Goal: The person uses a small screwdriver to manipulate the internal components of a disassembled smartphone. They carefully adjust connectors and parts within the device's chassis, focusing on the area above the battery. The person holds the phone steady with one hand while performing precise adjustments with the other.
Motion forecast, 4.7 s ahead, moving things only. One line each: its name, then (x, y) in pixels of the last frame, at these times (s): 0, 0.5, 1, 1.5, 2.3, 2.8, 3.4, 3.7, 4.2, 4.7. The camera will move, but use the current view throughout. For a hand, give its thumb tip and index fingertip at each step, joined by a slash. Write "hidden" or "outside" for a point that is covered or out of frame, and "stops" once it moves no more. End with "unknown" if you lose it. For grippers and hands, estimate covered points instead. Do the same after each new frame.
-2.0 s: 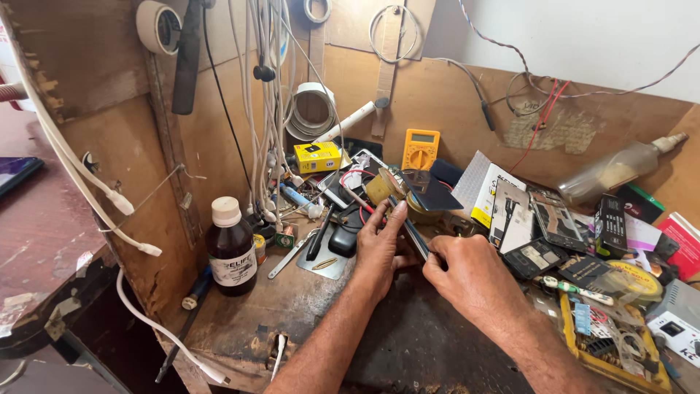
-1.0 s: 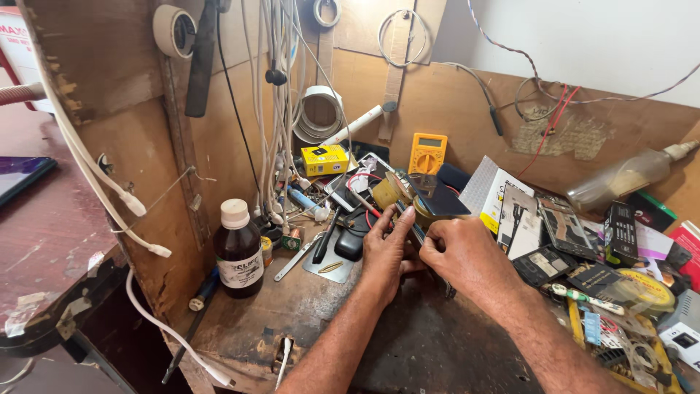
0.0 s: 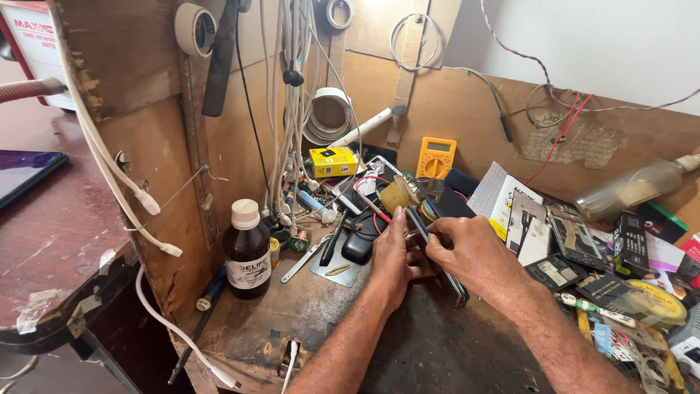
disassembled smartphone: (435, 256) (440, 263) (443, 266) (446, 266) (448, 270) (438, 245) (433, 230) stops
left hand: (396, 211)/(421, 219) (407, 217)/(417, 210) (412, 220)/(417, 208) (411, 221)/(419, 209) (436, 241)/(418, 212) (449, 234)/(400, 188) (456, 249)/(407, 187) (456, 250)/(407, 189) (461, 254)/(413, 192) (461, 253)/(413, 191)
right hand: (430, 240)/(433, 238) (425, 232)/(432, 234) (422, 222)/(431, 224) (420, 213)/(415, 203) (422, 211)/(423, 207) (433, 201)/(427, 188) (451, 220)/(440, 203) (448, 219)/(441, 209) (451, 224)/(446, 213) (455, 223)/(451, 212)

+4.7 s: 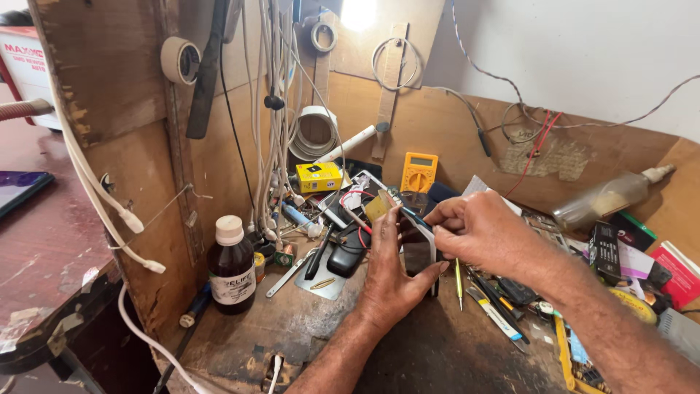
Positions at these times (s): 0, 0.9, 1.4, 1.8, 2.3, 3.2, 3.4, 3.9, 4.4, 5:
disassembled smartphone: (418, 247) (418, 249) (418, 247) (416, 246) (410, 250) (386, 306) (384, 309) (386, 322) (387, 324) (394, 333)
left hand: (444, 266)/(397, 206) (444, 261)/(398, 201) (441, 261)/(394, 201) (439, 261)/(393, 201) (432, 257)/(387, 204) (347, 253)/(393, 251) (345, 258)/(392, 257) (353, 274)/(399, 272) (351, 281)/(401, 283) (361, 260)/(410, 273)
right hand: (437, 236)/(434, 225) (435, 229)/(431, 225) (432, 228)/(427, 222) (429, 229)/(425, 221) (453, 197)/(448, 194) (428, 308)/(424, 298) (426, 318)/(423, 309) (426, 348)/(430, 344) (417, 380)/(414, 376) (425, 331)/(423, 322)

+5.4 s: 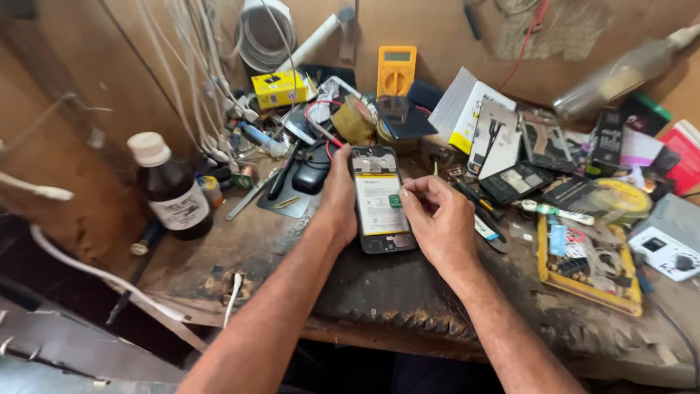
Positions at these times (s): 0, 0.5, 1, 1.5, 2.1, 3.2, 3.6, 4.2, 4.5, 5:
disassembled smartphone: (381, 200) (392, 207) (390, 207) (375, 204) (367, 202) (405, 213) (415, 168) (389, 184) stops
left hand: (347, 147)/(385, 160) (364, 152)/(387, 161) (353, 152)/(374, 155) (348, 159)/(367, 160) (378, 164)/(395, 172) (406, 179)/(426, 194) (356, 139)/(386, 147) (358, 133)/(353, 134) (358, 131)/(355, 131) (360, 134)/(359, 132)
right hand: (405, 191)/(408, 190) (413, 190)/(419, 181) (417, 186)/(411, 192) (422, 184)/(406, 197) (404, 194)/(425, 132) (445, 203)/(444, 189) (447, 187)/(450, 186) (414, 210)/(420, 196) (439, 215)/(432, 200) (433, 219)/(431, 203)

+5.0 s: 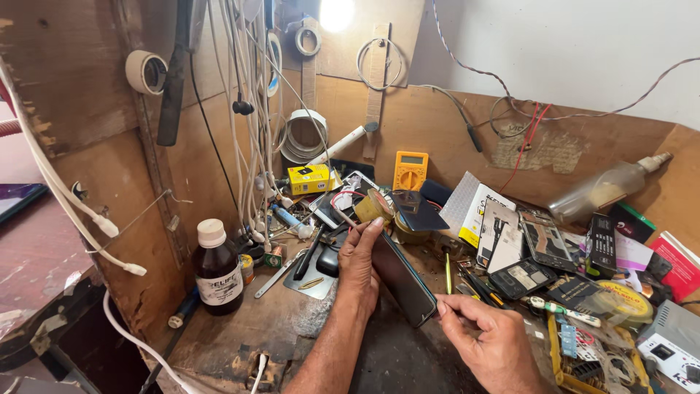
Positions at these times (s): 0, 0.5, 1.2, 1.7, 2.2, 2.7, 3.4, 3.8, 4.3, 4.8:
disassembled smartphone: (402, 277) (403, 277) (404, 277) (407, 278) (407, 277) (409, 278) (410, 272) (412, 274) (415, 275) (417, 276)
right hand: (444, 313)/(441, 296) (444, 316)/(441, 303) (439, 308)/(438, 300) (438, 299)/(438, 300) (436, 294)/(437, 297) (431, 285)/(433, 281) (418, 263)/(425, 261) (409, 251)/(413, 245) (393, 234)/(401, 232) (389, 227)/(394, 224)

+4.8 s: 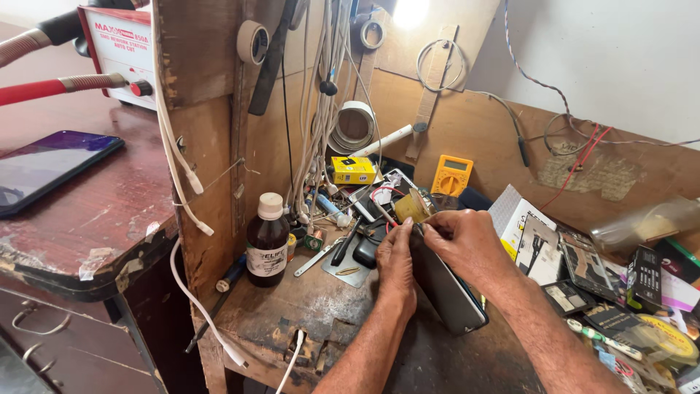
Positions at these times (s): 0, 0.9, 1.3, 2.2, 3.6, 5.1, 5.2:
disassembled smartphone: (446, 282) (446, 284) (448, 284) (456, 261) (455, 251) stops
left hand: (406, 223)/(414, 228) (406, 224)/(416, 228) (409, 221)/(406, 223) (462, 228)/(417, 195) (478, 271)/(443, 203) stops
right hand: (426, 230)/(430, 228) (423, 223)/(425, 221) (426, 221)/(429, 229) (480, 236)/(471, 225) (479, 256)/(462, 235) (460, 247)/(448, 226) (459, 246)/(446, 224)

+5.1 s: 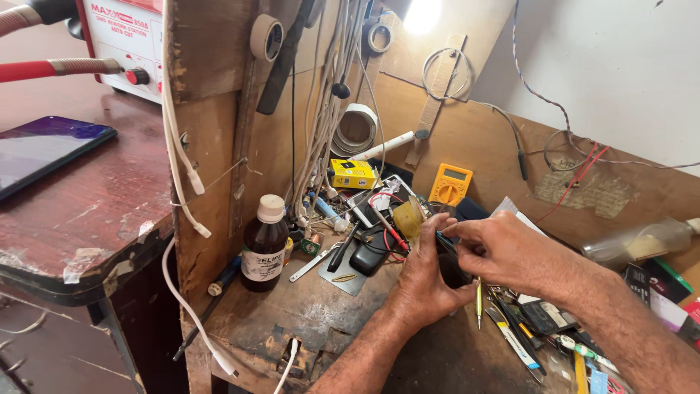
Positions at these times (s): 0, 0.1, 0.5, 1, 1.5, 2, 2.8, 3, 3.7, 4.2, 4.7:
disassembled smartphone: (451, 260) (450, 260) (451, 264) (450, 266) (451, 266) (451, 271) (446, 272) (444, 274) (444, 269) (437, 265) (438, 265)
left hand: (475, 286)/(443, 213) (475, 286)/(442, 213) (474, 284)/(438, 210) (475, 284)/(426, 198) (478, 282)/(424, 194) (477, 286)/(430, 197) (472, 287)/(419, 198) (468, 287)/(414, 202) (468, 290)/(417, 202) (464, 285)/(416, 207) (464, 285)/(420, 208)
right hand: (456, 257)/(444, 235) (456, 256)/(443, 233) (450, 247)/(436, 227) (443, 240)/(439, 233) (436, 240)/(434, 231) (443, 246)/(436, 235) (434, 243)/(436, 238) (428, 242)/(430, 234) (452, 233)/(452, 234) (461, 281)/(463, 260) (458, 285)/(457, 261)

